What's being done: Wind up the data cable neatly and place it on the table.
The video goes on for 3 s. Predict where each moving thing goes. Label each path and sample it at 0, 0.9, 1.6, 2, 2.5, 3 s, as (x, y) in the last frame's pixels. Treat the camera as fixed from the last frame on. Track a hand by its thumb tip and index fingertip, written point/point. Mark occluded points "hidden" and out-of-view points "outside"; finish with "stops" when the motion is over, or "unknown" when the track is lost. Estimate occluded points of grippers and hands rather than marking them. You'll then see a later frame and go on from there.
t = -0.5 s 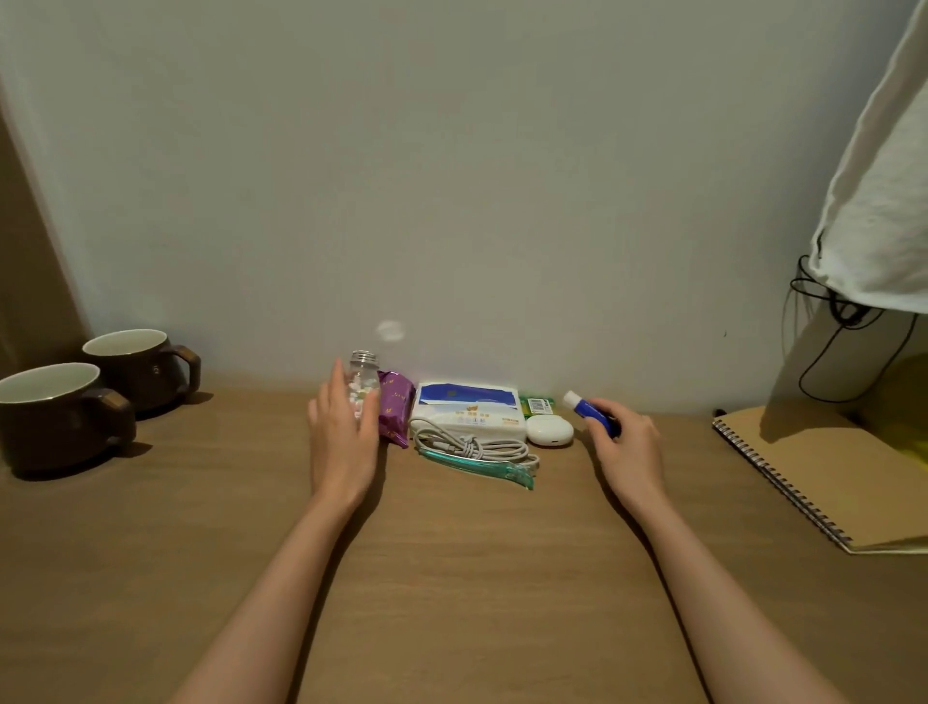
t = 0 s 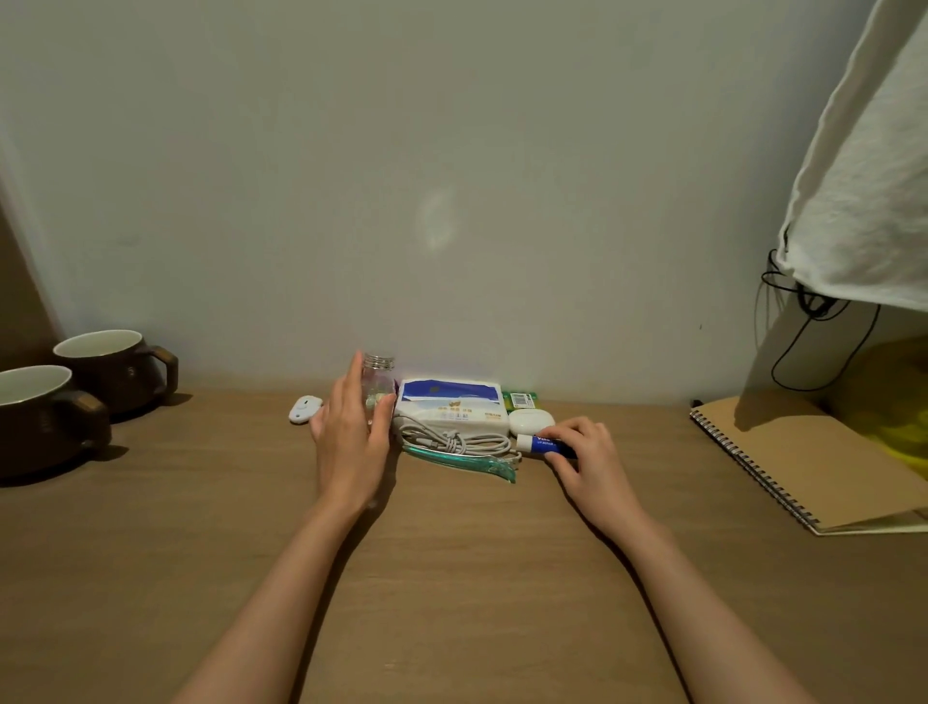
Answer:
small clear glass bottle: (378, 386) (294, 396) (338, 373) stops
small white oval plastic item: (304, 409) hidden hidden hidden (317, 410) (342, 413)
left hand: (385, 392)/(357, 350) (324, 398)/(271, 351) (359, 380)/(337, 338) (336, 367)/(308, 334) (327, 415)/(321, 394) (344, 422)/(349, 400)
right hand: (547, 451)/(539, 430) (547, 444)/(541, 429) (534, 446)/(528, 432) (532, 444)/(528, 428) (534, 441)/(530, 426) (536, 436)/(529, 425)

